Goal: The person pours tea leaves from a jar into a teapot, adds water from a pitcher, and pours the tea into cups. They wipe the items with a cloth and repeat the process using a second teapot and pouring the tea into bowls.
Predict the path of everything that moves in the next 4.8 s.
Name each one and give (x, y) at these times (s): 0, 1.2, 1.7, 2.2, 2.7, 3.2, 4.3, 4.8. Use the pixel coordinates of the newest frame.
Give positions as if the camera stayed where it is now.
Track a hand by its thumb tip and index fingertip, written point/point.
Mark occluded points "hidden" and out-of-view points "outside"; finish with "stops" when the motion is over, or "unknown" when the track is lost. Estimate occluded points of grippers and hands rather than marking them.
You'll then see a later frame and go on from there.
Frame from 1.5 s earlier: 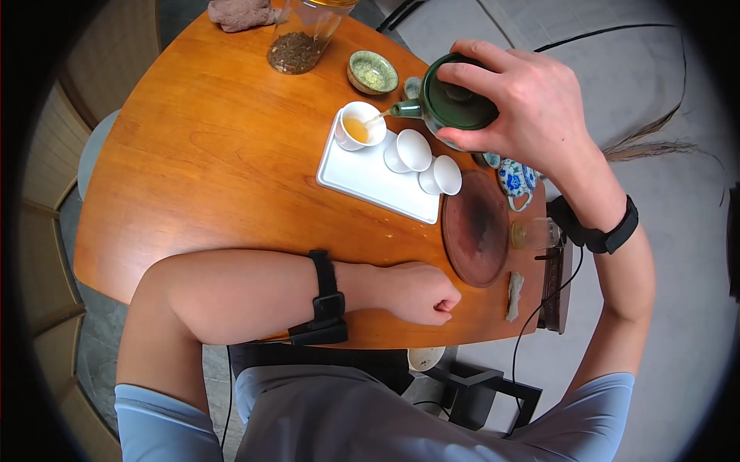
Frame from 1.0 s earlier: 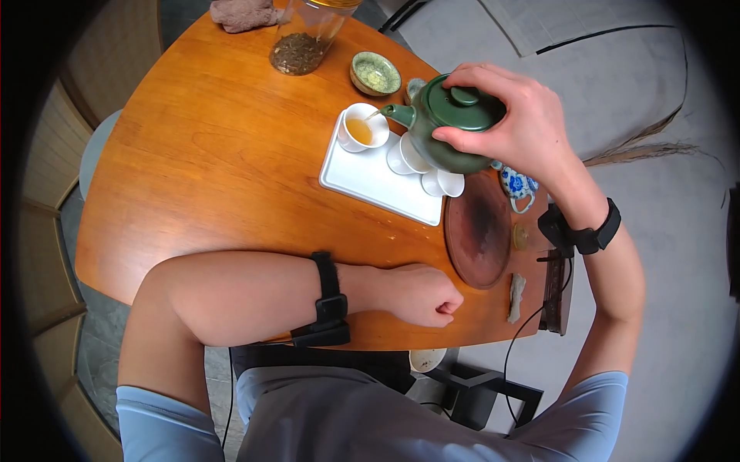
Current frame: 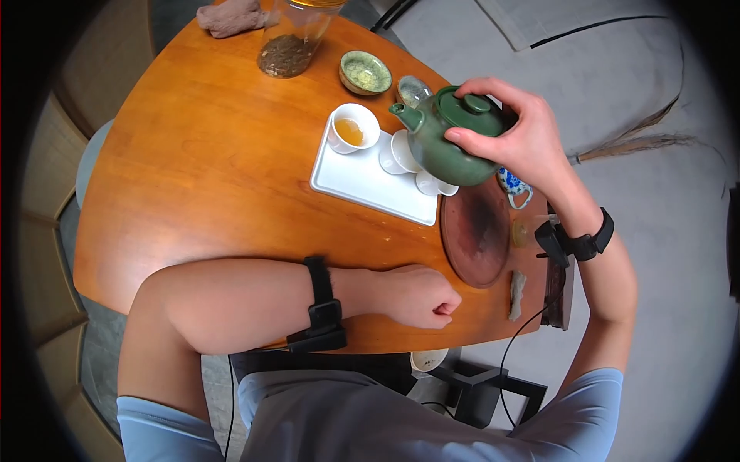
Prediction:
green ceramic teapot: (457, 135) (492, 142) (503, 140) (504, 140) (503, 142) (502, 142) (486, 168) (502, 182)
right hand: (452, 134)/(465, 97) (490, 159)/(494, 121) (501, 158)/(507, 120) (507, 161)/(509, 118) (502, 161)/(507, 121) (502, 163)/(506, 122) (487, 169)/(499, 138) (499, 184)/(512, 152)

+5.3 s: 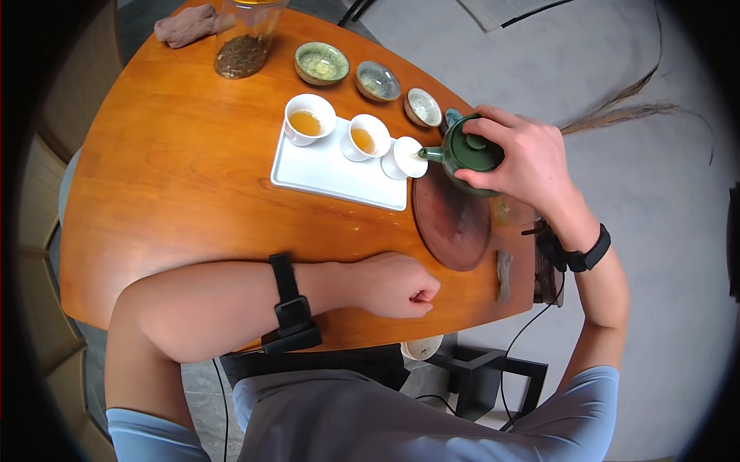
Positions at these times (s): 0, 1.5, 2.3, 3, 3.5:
green ceramic teapot: (474, 155) (485, 140) (489, 137) (481, 139) (481, 137)
right hand: (472, 167)/(476, 133) (491, 168)/(495, 133) (501, 168)/(497, 127) (496, 170)/(487, 128) (491, 164)/(490, 127)

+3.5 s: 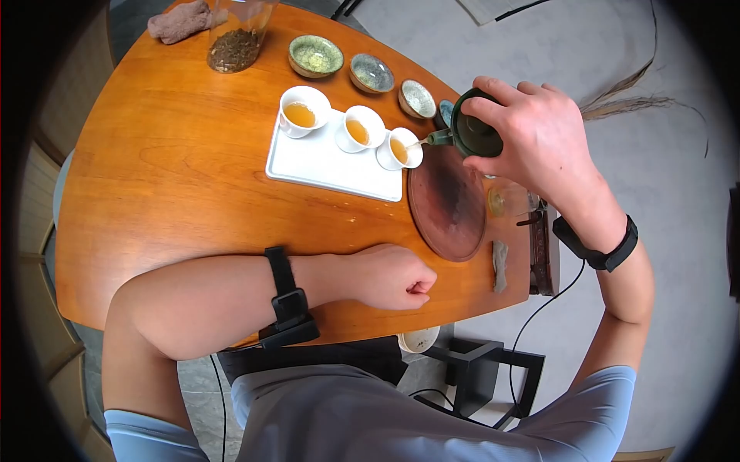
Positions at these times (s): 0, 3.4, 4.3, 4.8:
green ceramic teapot: (476, 126) (458, 136) (473, 166) (465, 170)
right hand: (487, 153)/(485, 116) (463, 159)/(462, 123) (472, 166)/(483, 135) (474, 171)/(482, 145)

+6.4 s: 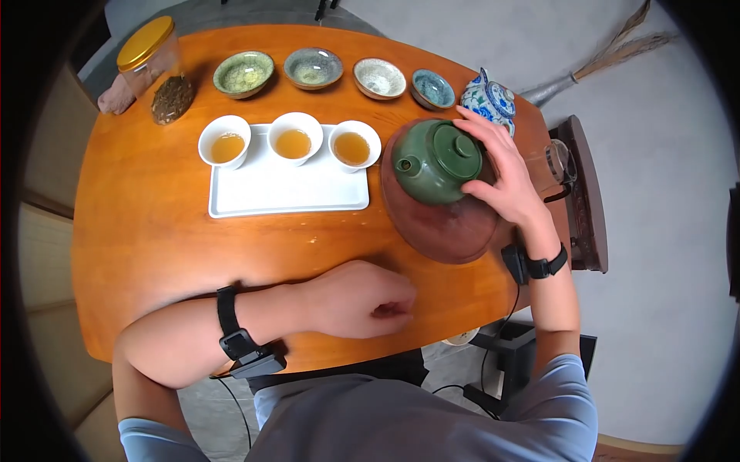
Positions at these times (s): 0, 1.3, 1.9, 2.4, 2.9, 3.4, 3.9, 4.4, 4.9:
white teacup: (225, 143) (225, 143) (225, 143) (231, 141) (252, 89) (450, 117) (560, 150) (568, 145) (572, 151)
glass pitcher with black handle: (548, 165) (548, 165) (548, 165) (547, 174) (535, 173) (538, 173) (544, 176) stops
left hand: (405, 321)/(391, 313) (416, 226)/(404, 229) (234, 176)/(252, 115) (234, 167)/(251, 118) (276, 101)/(299, 51) (474, 150)/(498, 81) (569, 174)/(580, 118) (570, 163)/(587, 121) (564, 161)/(591, 135)
right hand: (457, 186)/(463, 126) (490, 166)/(488, 151) (584, 181)/(580, 176) (578, 173)/(561, 170) (565, 173)/(554, 167) (566, 171)/(553, 170) (569, 173)/(557, 178) stops

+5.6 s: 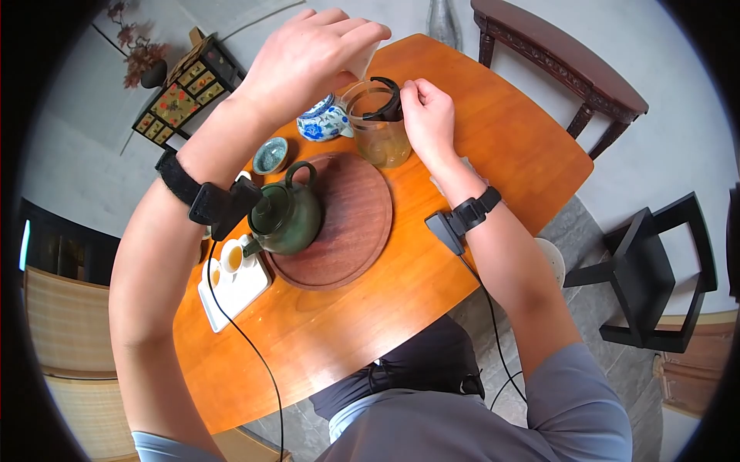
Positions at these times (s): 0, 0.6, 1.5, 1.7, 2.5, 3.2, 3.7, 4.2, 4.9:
white teacup: (360, 60) (358, 59) (314, 90) (210, 165) (192, 297) (203, 293) stops
white teacup: (214, 275) (214, 275) (214, 275) (214, 275) (214, 275) (214, 275) (192, 266) (212, 166) (324, 88)
left hand: (348, 71)/(385, 36) (343, 72)/(376, 35) (326, 93)/(301, 51) (213, 160)/(194, 119) (201, 300)/(182, 280) (212, 293)/(193, 267) (198, 271)/(181, 248) (213, 176)/(200, 147) (332, 101)/(309, 68)

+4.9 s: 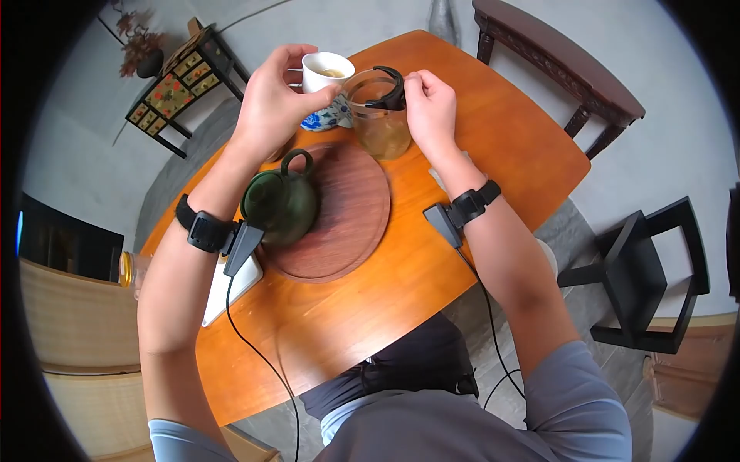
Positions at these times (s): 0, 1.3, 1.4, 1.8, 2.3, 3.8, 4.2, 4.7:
white teacup: (326, 75) (376, 48) (382, 66) (372, 68) (350, 67) (194, 267) (191, 270) hidden
left hand: (335, 86)/(312, 53) (362, 66)/(396, 32) (365, 71)/(386, 48) (360, 71)/(380, 44) (353, 80)/(343, 41) (203, 282)/(194, 254) (202, 276)/(189, 243) (221, 261)/(217, 229)

